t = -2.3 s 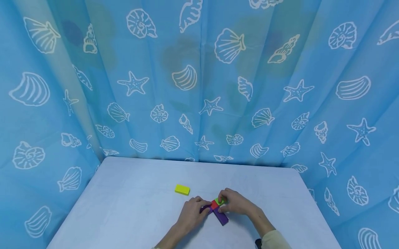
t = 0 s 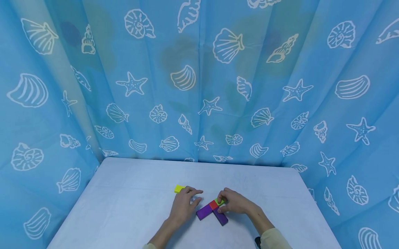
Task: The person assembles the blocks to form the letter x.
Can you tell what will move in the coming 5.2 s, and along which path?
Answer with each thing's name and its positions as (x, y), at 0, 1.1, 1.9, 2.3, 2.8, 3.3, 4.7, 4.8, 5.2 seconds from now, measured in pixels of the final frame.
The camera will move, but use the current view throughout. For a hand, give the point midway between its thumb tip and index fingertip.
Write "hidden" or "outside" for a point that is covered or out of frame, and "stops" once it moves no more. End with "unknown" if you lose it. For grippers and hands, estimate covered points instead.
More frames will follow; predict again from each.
yellow rectangular block: (180, 188) (182, 190) (182, 190) (183, 190) (182, 191) (185, 191) (201, 195) (202, 195) (205, 196)
left hand: (205, 192) (186, 186) (186, 186) (185, 187) (185, 187) (188, 187) (203, 191) (204, 190) (207, 191)

